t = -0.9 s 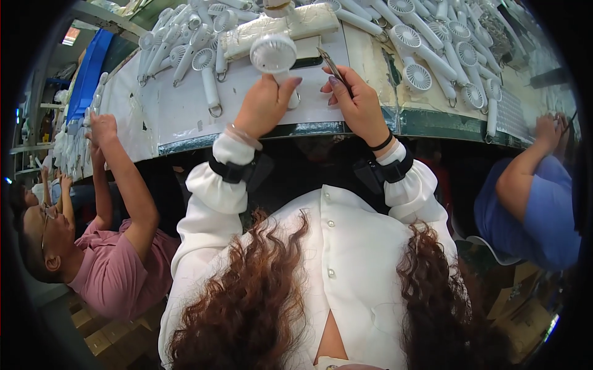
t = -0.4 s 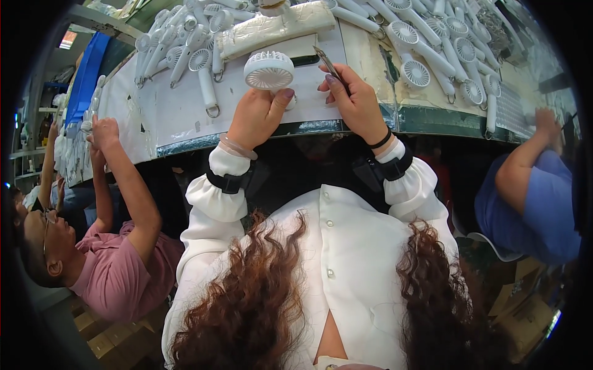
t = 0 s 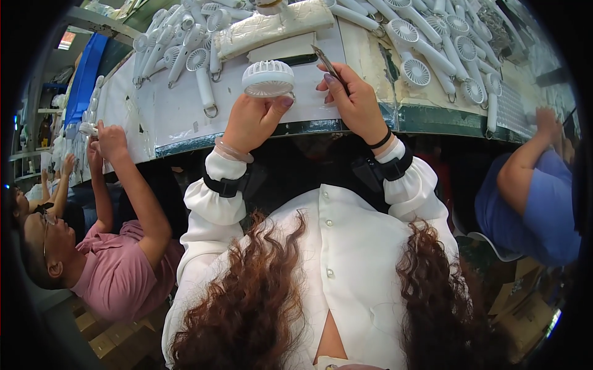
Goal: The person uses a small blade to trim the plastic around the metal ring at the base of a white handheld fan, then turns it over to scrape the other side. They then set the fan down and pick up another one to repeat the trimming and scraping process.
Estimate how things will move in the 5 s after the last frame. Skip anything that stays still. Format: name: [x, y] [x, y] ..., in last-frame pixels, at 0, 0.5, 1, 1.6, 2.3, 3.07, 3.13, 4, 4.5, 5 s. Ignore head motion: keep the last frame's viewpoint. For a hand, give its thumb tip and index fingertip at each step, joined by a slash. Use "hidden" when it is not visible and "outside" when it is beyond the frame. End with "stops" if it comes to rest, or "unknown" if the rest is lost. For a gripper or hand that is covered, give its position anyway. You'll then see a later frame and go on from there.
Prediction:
white handheld fan: [270, 83] [276, 128] [285, 142] [307, 124] [276, 113] [279, 118] stops
small metal trimming blade: [331, 68] [331, 69] [318, 63] [343, 58] [317, 92] [312, 94] [313, 95] [305, 105] [304, 104] hidden
left hand: [290, 98]/[286, 91] [297, 119]/[287, 98] [309, 123]/[304, 111] [307, 114]/[310, 95] [280, 121]/[274, 102] [283, 127]/[275, 112] stops
right hand: [328, 78]/[320, 69] [327, 80]/[320, 70] [310, 74]/[303, 77] [324, 69]/[314, 69] [333, 101]/[322, 83] [327, 104]/[309, 84] [334, 109]/[314, 90] [334, 124]/[309, 96] [333, 124]/[304, 96] unknown

